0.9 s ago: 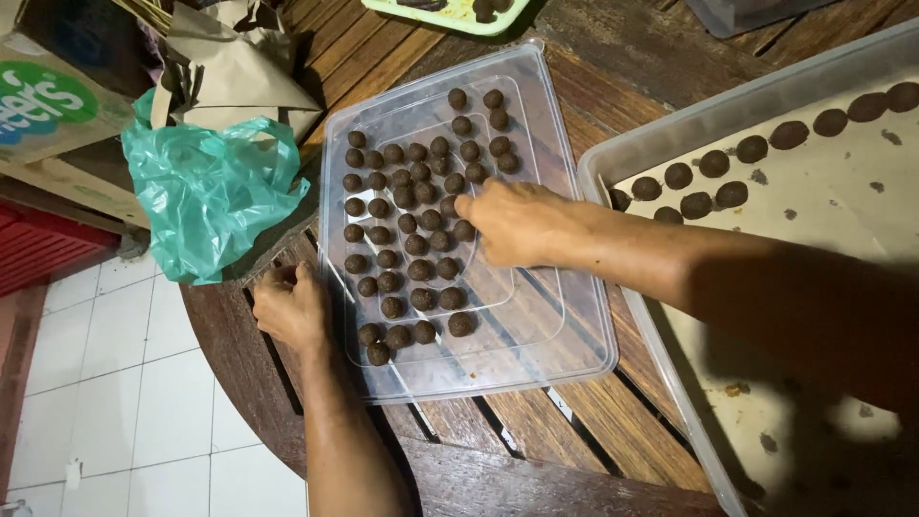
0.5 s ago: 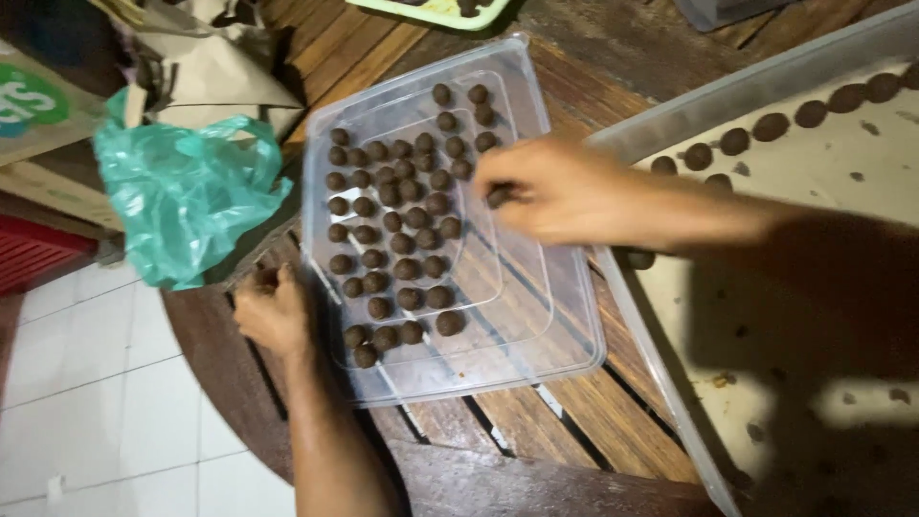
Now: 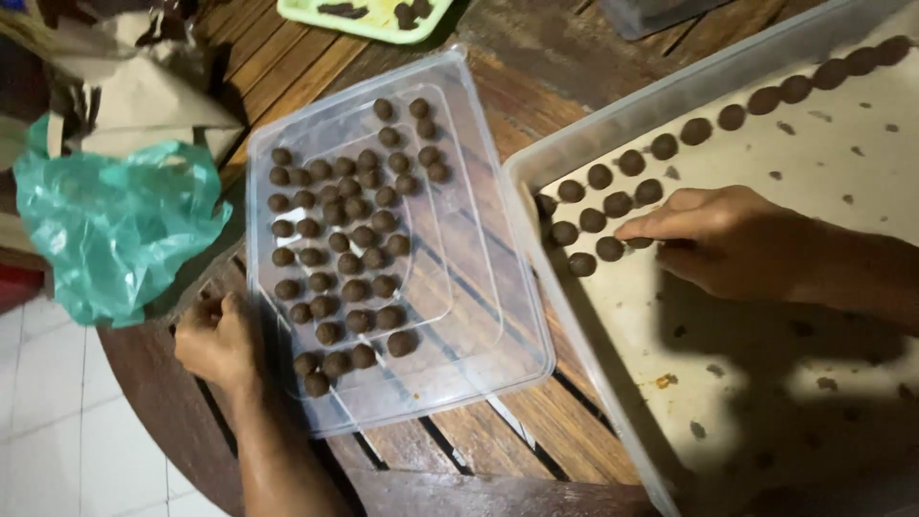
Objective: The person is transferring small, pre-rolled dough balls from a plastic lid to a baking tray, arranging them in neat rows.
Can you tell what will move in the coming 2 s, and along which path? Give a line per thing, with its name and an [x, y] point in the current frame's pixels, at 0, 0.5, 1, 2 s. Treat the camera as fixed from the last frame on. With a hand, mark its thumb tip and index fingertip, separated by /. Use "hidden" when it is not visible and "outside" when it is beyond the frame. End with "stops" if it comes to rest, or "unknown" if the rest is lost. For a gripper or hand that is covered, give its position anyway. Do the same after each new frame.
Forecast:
small brown dough ball: hidden [695, 249] [694, 234] [670, 219]
right hand: [664, 249]/[621, 233] [686, 253]/[648, 232] [692, 234]/[663, 218] [709, 235]/[669, 214]

